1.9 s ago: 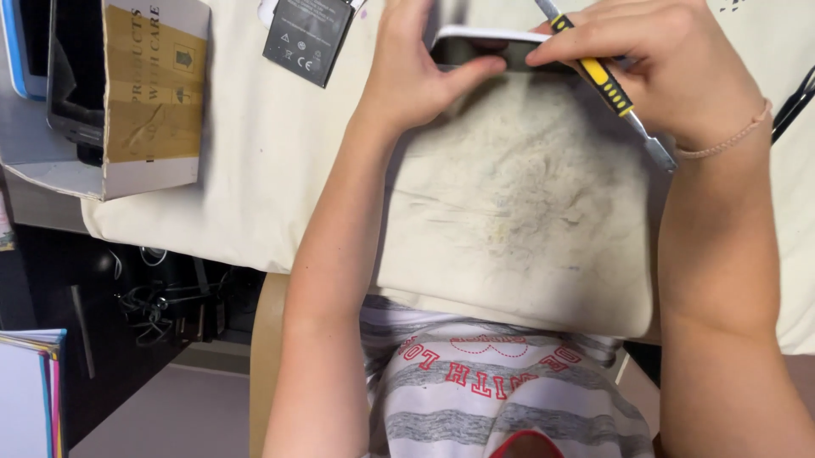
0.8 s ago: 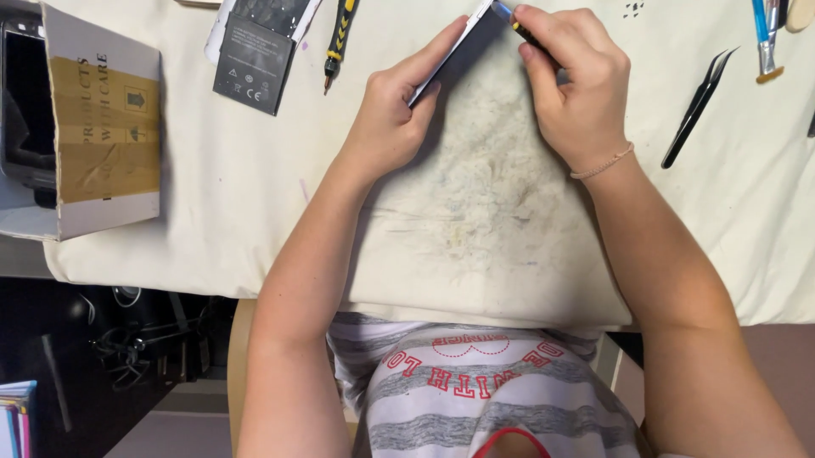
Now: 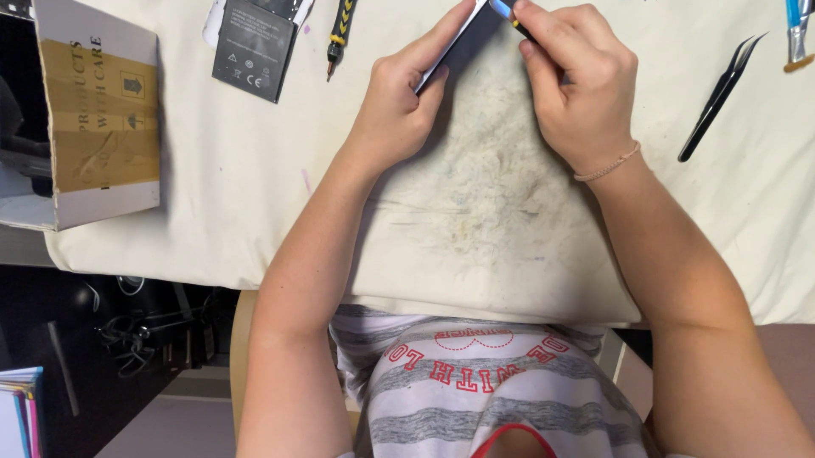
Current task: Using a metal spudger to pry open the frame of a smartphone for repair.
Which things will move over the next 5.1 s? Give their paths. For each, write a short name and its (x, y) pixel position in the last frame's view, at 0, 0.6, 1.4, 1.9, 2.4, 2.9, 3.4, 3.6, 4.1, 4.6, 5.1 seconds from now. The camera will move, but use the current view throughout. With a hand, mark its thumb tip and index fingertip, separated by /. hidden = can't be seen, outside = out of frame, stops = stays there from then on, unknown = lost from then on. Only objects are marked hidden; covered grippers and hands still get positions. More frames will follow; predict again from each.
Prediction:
white-framed smartphone: (458, 38) (459, 39) (466, 43) (477, 55) (480, 71) (457, 92) (466, 118) (460, 127) (461, 139) stops
metal spudger with yellow and black grip: (528, 33) (533, 27) hidden hidden (575, 42) (526, 146) (585, 173) (578, 182) (586, 198) (593, 183) (596, 182)
left hand: (438, 75)/(468, 5) (440, 76)/(470, 7) (441, 80)/(476, 13) (429, 93)/(496, 33) (488, 122)/(500, 55) (464, 122)/(469, 51) (506, 172)/(487, 61) (490, 194)/(493, 69) (485, 204)/(503, 77) stops
right hand: (533, 36)/(519, 6) (539, 31)/(525, 3) (571, 18)/(573, 36) unknown

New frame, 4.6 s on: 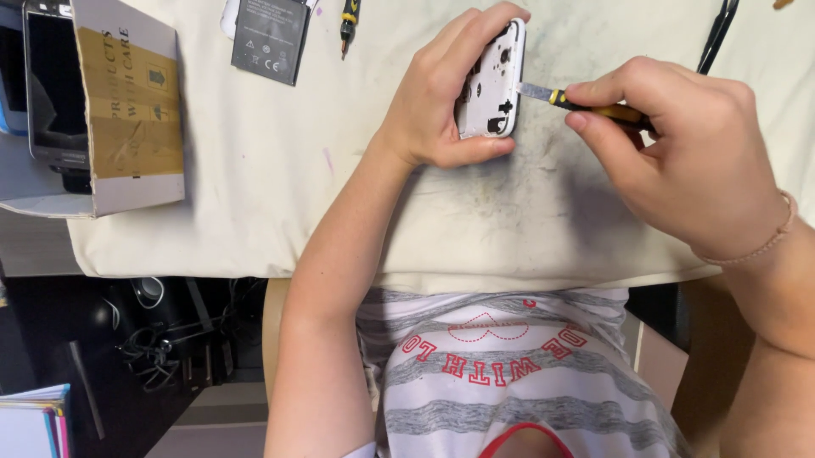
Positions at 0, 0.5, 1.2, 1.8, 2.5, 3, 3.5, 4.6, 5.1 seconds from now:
white-framed smartphone: (486, 84) (486, 85) (495, 85) (509, 105) (492, 88) (484, 89) (475, 76) (455, 69) (446, 70)
metal spudger with yellow and black grip: (618, 113) (620, 112) (575, 93) (555, 103) (634, 44) (628, 48) (546, 41) (529, 12) (539, 30)
left hand: (516, 143)/(521, 19) (516, 141)/(522, 21) (537, 150)/(532, 25) (551, 169)/(548, 56) (508, 151)/(534, 47) (503, 146)/(525, 43) (499, 132)/(512, 29) (498, 118)/(497, 15) (430, 146)/(495, 25)
right hand: (577, 116)/(579, 101) (579, 116)/(582, 98) (584, 90)/(580, 99) (567, 103)/(569, 110) (594, 59)/(577, 50) (584, 47)/(579, 40) (561, 28)/(574, 53) outside/(544, 10) unknown

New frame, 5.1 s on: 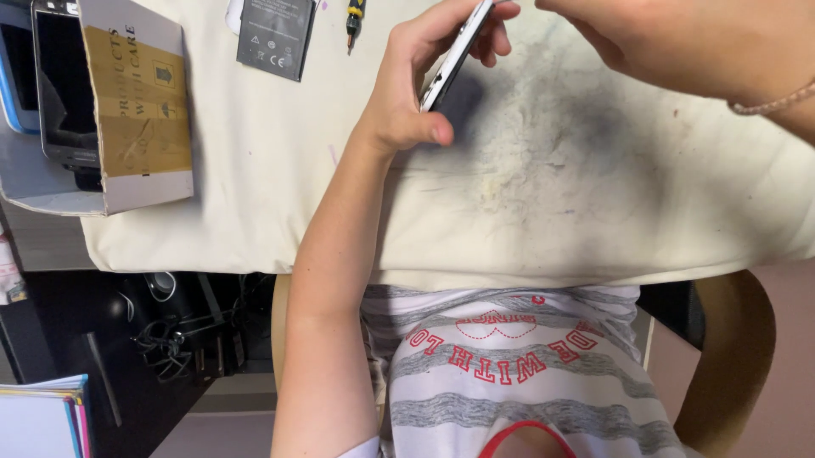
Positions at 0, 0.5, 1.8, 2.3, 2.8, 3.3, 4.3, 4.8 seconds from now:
white-framed smartphone: (456, 57) (472, 57) (473, 66) (427, 46) (444, 53) (448, 52) (438, 47) (429, 51)
metal spudger with yellow and black grip: (554, 13) (563, 31) hidden hidden hidden (510, 37) (515, 12) (492, 8)
left hand: (439, 137)/(508, 8) (446, 119)/(522, 9) (464, 124)/(520, 31) (415, 44)/(478, 38) (418, 53)/(503, 47) (434, 70)/(498, 31) (422, 47)/(493, 27) (411, 41)/(481, 19)

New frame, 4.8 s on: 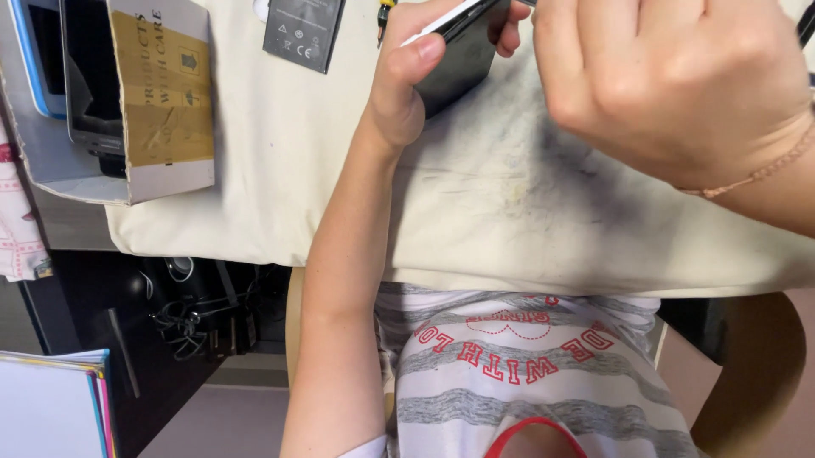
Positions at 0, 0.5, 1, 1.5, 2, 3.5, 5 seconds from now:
white-framed smartphone: (458, 48) (473, 59) (478, 55) (492, 16) outside (479, 5) (472, 13)
metal spudger with yellow and black grip: (530, 4) (562, 22) (569, 11) outside outside (573, 31) (559, 41)
left hand: (440, 39)/(517, 16) (453, 58)/(540, 41) (456, 61)/(539, 50) (515, 58)/outside (499, 58)/outside (466, 45)/(493, 3) (475, 29)/(492, 26)
right hand: outside/(607, 63) (569, 25)/(636, 48) (571, 28)/(631, 39) outside outside (556, 25)/(548, 11) (520, 11)/(538, 16)

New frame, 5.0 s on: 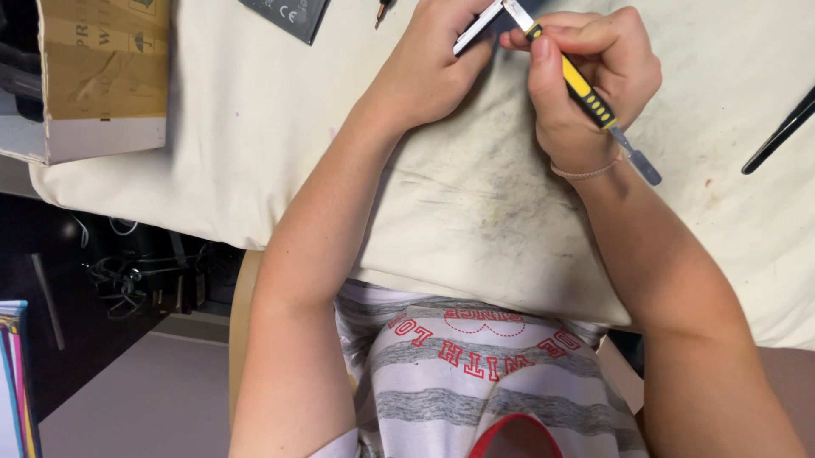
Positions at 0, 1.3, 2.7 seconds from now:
white-framed smartphone: (486, 19) (497, 13) (513, 3)
metal spudger with yellow and black grip: (574, 79) (610, 62) (662, 24)
left hand: (487, 38)/(506, 39) (469, 55)/(525, 15) (464, 52)/outside
right hand: (540, 36)/(558, 45) (584, 18)/(600, 34) outside

